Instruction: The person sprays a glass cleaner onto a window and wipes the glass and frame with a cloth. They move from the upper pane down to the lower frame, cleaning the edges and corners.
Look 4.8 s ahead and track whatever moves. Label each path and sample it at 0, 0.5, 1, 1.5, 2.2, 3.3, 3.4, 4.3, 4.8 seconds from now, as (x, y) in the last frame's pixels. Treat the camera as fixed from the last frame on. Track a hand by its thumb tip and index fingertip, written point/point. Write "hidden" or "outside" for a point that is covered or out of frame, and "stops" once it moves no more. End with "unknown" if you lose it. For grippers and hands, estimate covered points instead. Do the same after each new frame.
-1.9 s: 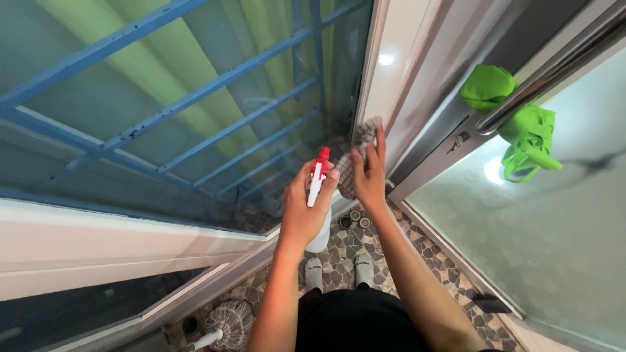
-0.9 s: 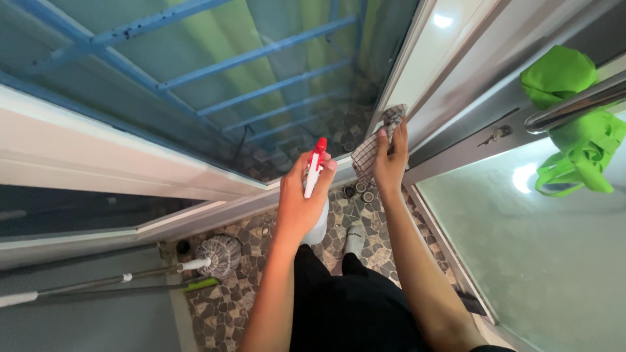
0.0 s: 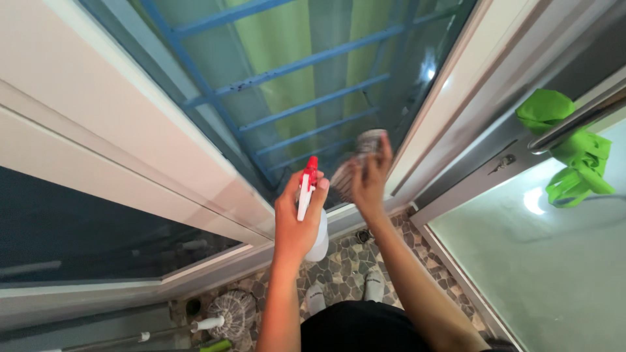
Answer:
white spray bottle with red nozzle: (312, 209) (299, 213) (307, 207) (319, 202) (321, 202) (318, 193) (312, 195) (258, 213) (227, 220)
checkered cleaning cloth: (358, 162) (365, 158) (389, 129) (389, 117) (373, 136) (364, 111) (357, 131) (314, 118) (283, 122)
left hand: (325, 182)/(319, 176) (315, 183)/(311, 176) (324, 177)/(321, 173) (338, 174)/(333, 169) (341, 175)/(338, 169) (336, 162)/(332, 156) (330, 162)/(327, 156) (272, 185)/(266, 174) (237, 196)/(237, 183)
right hand: (357, 159)/(359, 151) (365, 148)/(377, 129) (388, 123)/(396, 110) (387, 121)/(399, 101) (369, 136)/(371, 128) (360, 134)/(356, 119) (352, 142)/(348, 123) (313, 137)/(304, 115) (287, 140)/(277, 125)

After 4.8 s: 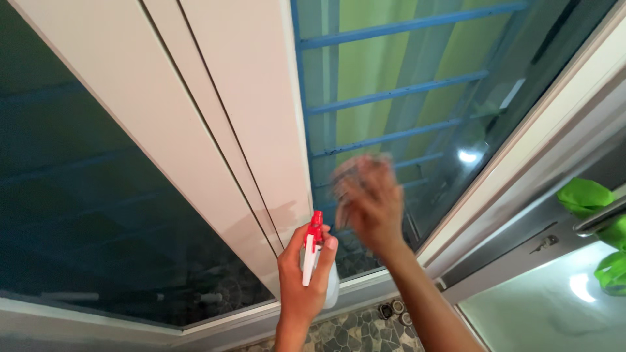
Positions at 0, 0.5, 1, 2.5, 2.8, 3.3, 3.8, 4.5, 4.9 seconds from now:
white spray bottle with red nozzle: (318, 261) (303, 262) (332, 262) (336, 246) (339, 230) (359, 188) (358, 175) (303, 204) (289, 245)
checkered cleaning cloth: (358, 184) (344, 178) (367, 177) (433, 172) (399, 109) (475, 26) outside (360, 59) (455, 33)
left hand: (332, 239)/(326, 229) (318, 244)/(312, 230) (347, 236)/(338, 224) (343, 212)/(335, 201) (342, 198)/(334, 191) (369, 151)/(358, 144) (374, 132)/(361, 128) (314, 157)/(302, 149) (302, 194)/(290, 186)
right hand: (358, 199)/(354, 185) (329, 200)/(335, 179) (355, 192)/(357, 168) (402, 177)/(420, 146) (375, 133)/(383, 103) (436, 57)/(467, 9) outside (344, 100)/(331, 53) (412, 69)/(411, 23)

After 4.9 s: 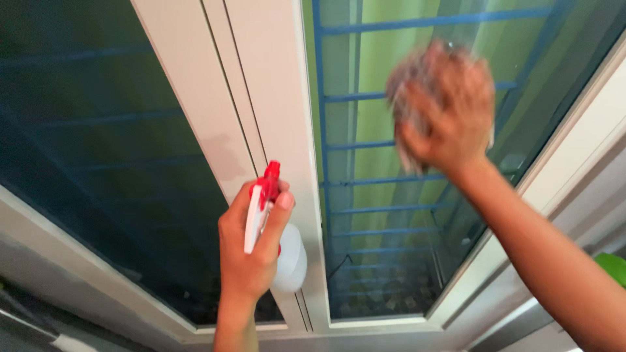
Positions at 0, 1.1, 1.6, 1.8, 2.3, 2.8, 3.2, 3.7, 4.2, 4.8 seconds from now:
white spray bottle with red nozzle: (276, 229) (376, 208) (429, 218) (409, 242) (363, 290) (331, 280) (315, 284) (323, 288) (322, 291) (308, 298)
checkered cleaning cloth: (435, 103) (450, 195) (506, 150) (491, 169) (459, 230) (398, 257) (408, 192) (398, 226) (442, 231) (368, 257)
left hand: (289, 194)/(286, 191) (392, 168)/(388, 169) (450, 186)/(439, 187) (428, 215)/(417, 212) (378, 261)/(371, 257) (348, 256)/(344, 250) (331, 263)/(328, 257) (342, 265)/(338, 258) (340, 269)/(336, 262) (321, 271)/(317, 266)
right hand: (404, 125)/(400, 93) (440, 204)/(435, 186) (480, 158)/(497, 129) (468, 179)/(484, 153) (440, 233)/(455, 215) (383, 265)/(381, 247) (388, 207)/(404, 184) (381, 240)/(384, 220) (437, 219)/(487, 220) (354, 270)/(348, 252)

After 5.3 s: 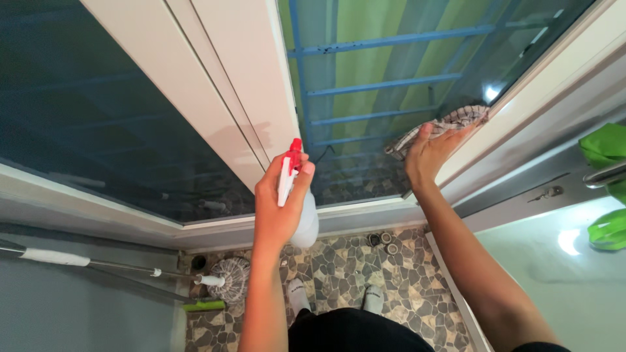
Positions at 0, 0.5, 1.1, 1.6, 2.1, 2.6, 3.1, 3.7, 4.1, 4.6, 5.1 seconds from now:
white spray bottle with red nozzle: (296, 196) (298, 188) (299, 193) (278, 198) (297, 196) (374, 173) (424, 159) (449, 166) (460, 176) (448, 178) (436, 180)
checkered cleaning cloth: (438, 127) (337, 148) (441, 136) (345, 133) (371, 155) (445, 121) (546, 70) (483, 129) (478, 131) (476, 133) (470, 140)
left hand: (311, 166)/(305, 158) (311, 160)/(306, 151) (314, 165)/(309, 158) (290, 168)/(287, 164) (311, 168)/(307, 162) (402, 147)/(393, 139) (452, 133)/(439, 127) (481, 144)/(467, 136) (496, 152)/(481, 145) (477, 153)/(466, 148) (464, 164)/(456, 159)
right hand: (430, 120)/(483, 115) (323, 166)/(309, 145) (418, 140)/(463, 122) (329, 150)/(338, 123) (362, 174)/(345, 155) (433, 131)/(438, 109) (534, 71)/(589, 40) (452, 135)/(491, 118) (450, 141)/(483, 123) (448, 140)/(487, 123) (445, 146)/(477, 132)

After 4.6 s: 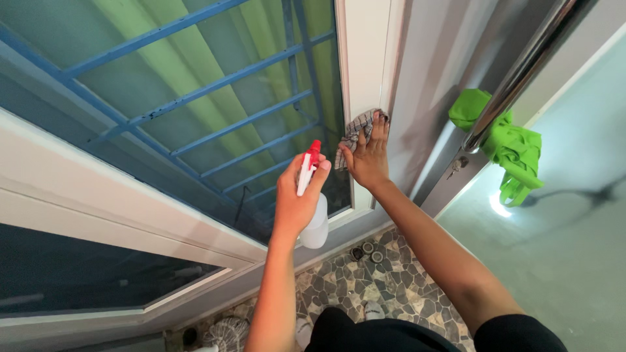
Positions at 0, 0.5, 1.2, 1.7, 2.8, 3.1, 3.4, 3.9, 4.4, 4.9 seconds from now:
white spray bottle with red nozzle: (312, 196) (318, 197) (326, 239) (331, 237) (330, 245) (325, 247) stops
checkered cleaning cloth: (359, 135) (362, 142) (365, 194) (366, 211) (392, 227) (377, 227) (357, 222) (347, 218) (346, 202) (338, 216)
left hand: (326, 164)/(322, 161) (337, 173)/(332, 170) (337, 232)/(336, 225) (340, 239)/(337, 232) (338, 246)/(338, 238) (335, 243)/(333, 238) (334, 244)/(330, 240) (334, 244)/(331, 235) (325, 244)/(322, 235) (329, 248)/(327, 239)
right hand: (341, 148)/(361, 124) (344, 154)/(362, 133) (352, 198)/(368, 189) (357, 214)/(369, 206) (402, 220)/(396, 216) (387, 219)/(382, 216) (357, 222)/(362, 217) (344, 226)/(349, 215) (340, 215)/(342, 204) (334, 233)/(331, 222)

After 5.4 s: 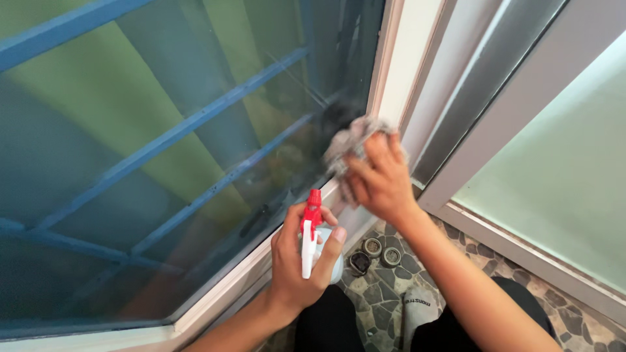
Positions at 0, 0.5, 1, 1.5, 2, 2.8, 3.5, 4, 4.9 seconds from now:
white spray bottle with red nozzle: (317, 240) (318, 242) (319, 243) (317, 240) (322, 243) (324, 244) (314, 239) (301, 249) (292, 271)
checkered cleaning cloth: (355, 152) (355, 158) (333, 173) (367, 170) (358, 166) (382, 163) (375, 164) (373, 93) (330, 126)
left hand: (341, 233)/(323, 210) (342, 232)/(325, 208) (343, 233)/(326, 212) (340, 230)/(324, 208) (346, 234)/(333, 212) (348, 235)/(335, 214) (334, 226)/(326, 214) (323, 242)/(306, 214) (304, 279)/(290, 236)
right hand: (352, 176)/(348, 160) (348, 176)/(345, 154) (336, 196)/(326, 182) (360, 178)/(367, 159) (353, 185)/(360, 163) (369, 167)/(380, 153) (364, 175)/(376, 158) (347, 122)/(370, 86) (317, 161)/(320, 135)

